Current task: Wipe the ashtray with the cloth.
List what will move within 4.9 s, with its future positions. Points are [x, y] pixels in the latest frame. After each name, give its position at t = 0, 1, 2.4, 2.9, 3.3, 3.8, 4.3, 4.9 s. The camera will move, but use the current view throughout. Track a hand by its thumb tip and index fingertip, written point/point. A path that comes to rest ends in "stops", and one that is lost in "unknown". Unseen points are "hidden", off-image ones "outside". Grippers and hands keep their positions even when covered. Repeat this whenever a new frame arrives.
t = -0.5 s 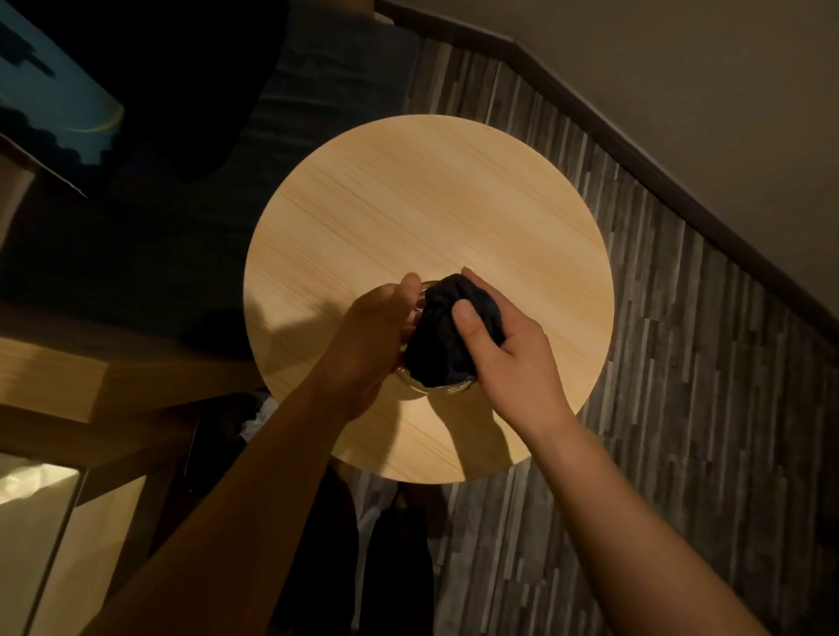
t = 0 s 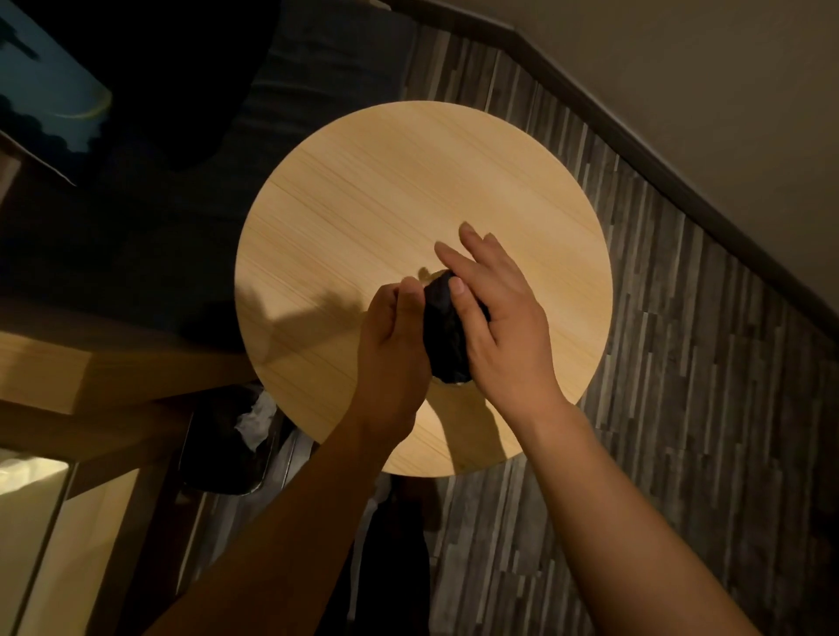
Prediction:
clear glass ashtray: [448, 330] [461, 344] [447, 353] [442, 356] [440, 328] [427, 330] [389, 321] [378, 322]
dark navy cloth: [451, 328] [467, 342] [455, 352] [451, 360] [447, 343] [434, 360] [495, 373] [442, 364]
left hand: [412, 283]/[437, 295] [432, 289]/[446, 328] [420, 291]/[430, 338] [429, 294]/[456, 319] [393, 297]/[428, 307] [385, 300]/[407, 312] [335, 307]/[365, 301] [309, 301]/[354, 304]
right hand: [460, 278]/[448, 242] [473, 308]/[478, 282] [462, 324]/[465, 293] [456, 334]/[451, 296] [466, 322]/[475, 296] [452, 335]/[432, 320] [526, 352]/[507, 327] [452, 347]/[461, 331]

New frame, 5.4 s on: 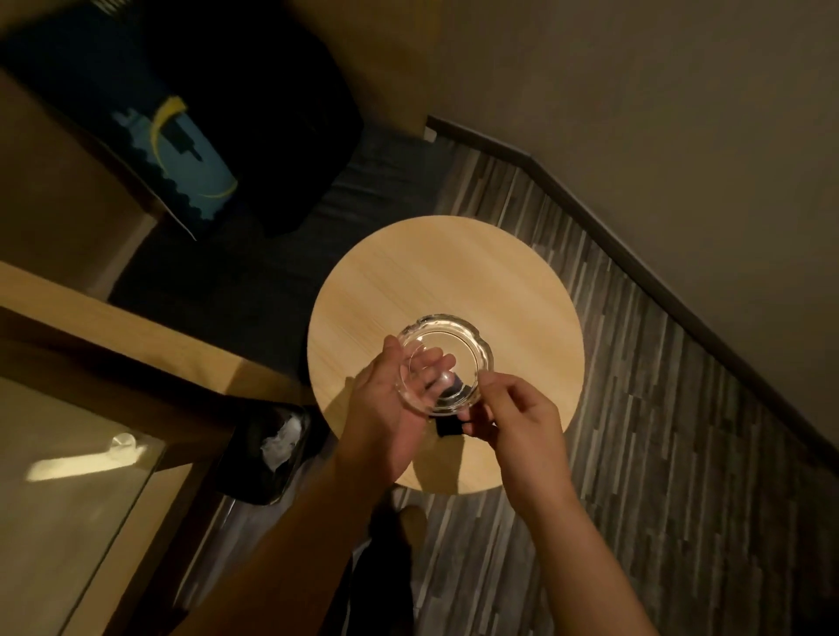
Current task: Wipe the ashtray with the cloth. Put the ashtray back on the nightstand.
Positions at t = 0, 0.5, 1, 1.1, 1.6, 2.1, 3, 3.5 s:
clear glass ashtray: [442, 365] [372, 366] outside outside hidden outside outside outside
left hand: [390, 338]/[415, 349] [280, 314]/[341, 337] outside outside unknown
right hand: [484, 376]/[467, 382] [453, 341]/[423, 361] outside outside unknown

